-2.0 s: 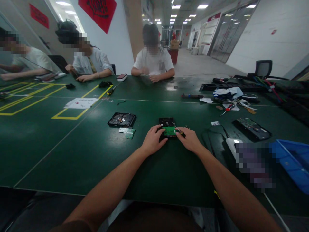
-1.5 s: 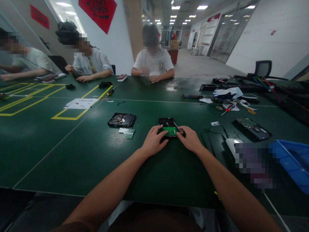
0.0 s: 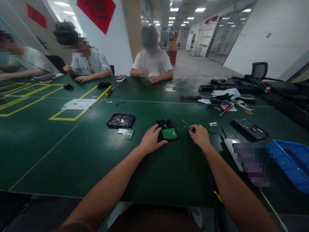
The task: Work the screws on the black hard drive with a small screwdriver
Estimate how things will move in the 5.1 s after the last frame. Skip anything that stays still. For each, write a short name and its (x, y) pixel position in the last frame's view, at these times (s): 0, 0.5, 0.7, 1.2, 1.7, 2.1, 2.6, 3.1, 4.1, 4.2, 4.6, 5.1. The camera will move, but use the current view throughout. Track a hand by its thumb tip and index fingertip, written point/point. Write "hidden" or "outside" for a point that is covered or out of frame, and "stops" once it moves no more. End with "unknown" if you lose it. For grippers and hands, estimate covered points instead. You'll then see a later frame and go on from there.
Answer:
black hard drive with green circuit board: (167, 130) (167, 130) (167, 130) (166, 130) (172, 136) (173, 137) (172, 137) (171, 138) (173, 137) stops
small yellow and black screwdriver: (190, 127) (188, 127) (187, 126) (190, 125) (179, 131) (177, 133) (170, 132) (168, 132) (176, 126) (177, 125) (184, 123) (184, 122)
left hand: (166, 141)/(162, 128) (166, 140)/(162, 128) (166, 140)/(162, 128) (165, 141)/(161, 129) (167, 148)/(168, 134) (174, 151)/(175, 145) (179, 155)/(177, 144) (179, 156)/(179, 144) (179, 156)/(179, 145) (179, 155)/(179, 145) (174, 150)/(178, 146) (170, 143)/(165, 133)
right hand: (190, 130)/(190, 128) (188, 128)/(187, 127) (188, 127)/(187, 128) (189, 126)/(189, 126) (177, 131)/(177, 131) (174, 134)/(175, 135) (170, 135)/(169, 136) (168, 136)/(168, 136) (174, 130)/(174, 130) (176, 129)/(176, 126) (183, 127)/(185, 122) (185, 124)/(190, 118)

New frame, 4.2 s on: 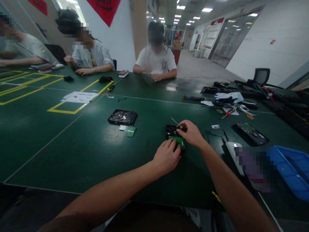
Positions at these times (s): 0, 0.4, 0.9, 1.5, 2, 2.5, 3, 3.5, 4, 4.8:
small yellow and black screwdriver: (180, 126) (187, 124) (188, 123) (190, 124) (191, 123) (190, 125) (190, 123) (193, 123) stops
left hand: (180, 155)/(181, 146) (176, 150)/(180, 146) (173, 143)/(167, 132) (174, 149)/(171, 135) (173, 150)/(170, 134) (172, 147)/(170, 132) (172, 146)/(169, 132) (173, 147)/(166, 130) (180, 145)/(174, 139) (164, 145)/(165, 135)
right hand: (179, 130)/(179, 126) (186, 128)/(188, 122) (189, 125)/(193, 119) (189, 125)/(197, 116) (189, 125)/(198, 115) (189, 126)/(198, 114) (188, 126)/(199, 116) (191, 124)/(202, 115) stops

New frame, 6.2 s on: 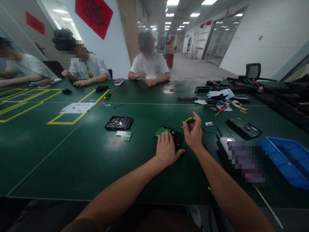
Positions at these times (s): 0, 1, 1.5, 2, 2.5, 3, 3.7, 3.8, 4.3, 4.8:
left hand: (185, 149)/(172, 133) (169, 155)/(169, 135) stops
right hand: (184, 123)/(193, 112) (184, 123)/(192, 112) (185, 123)/(194, 111) (182, 124)/(189, 112) (180, 126)/(185, 113) stops

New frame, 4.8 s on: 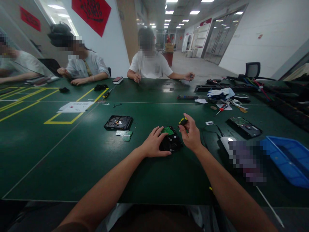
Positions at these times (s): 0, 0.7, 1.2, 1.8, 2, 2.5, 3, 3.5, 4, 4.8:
small yellow and black screwdriver: (181, 124) (181, 123) (180, 124) (181, 124) (181, 124) (181, 123) (181, 123) (177, 121) stops
right hand: (180, 126)/(184, 114) (179, 126)/(183, 114) (181, 126)/(184, 113) (180, 126)/(183, 114) (180, 126)/(184, 114) (179, 126)/(184, 114) (179, 126)/(183, 115) (178, 123)/(175, 116) (176, 118)/(172, 116) (180, 118)/(175, 119)

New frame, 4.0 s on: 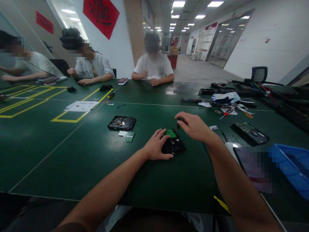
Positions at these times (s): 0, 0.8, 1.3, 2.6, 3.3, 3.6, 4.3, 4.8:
left hand: (172, 158)/(171, 136) (172, 156)/(170, 135) (172, 156)/(170, 135) (174, 154)/(170, 134) (175, 154)/(170, 134) (175, 154)/(171, 134) (174, 147)/(169, 134) (173, 148)/(171, 134)
right hand: (179, 121)/(175, 120) (184, 122)/(178, 122) (179, 119)/(183, 120) (176, 118)/(186, 121) (182, 119)/(179, 119) (179, 117)/(185, 119) (184, 118)/(177, 116) (181, 117)/(185, 119)

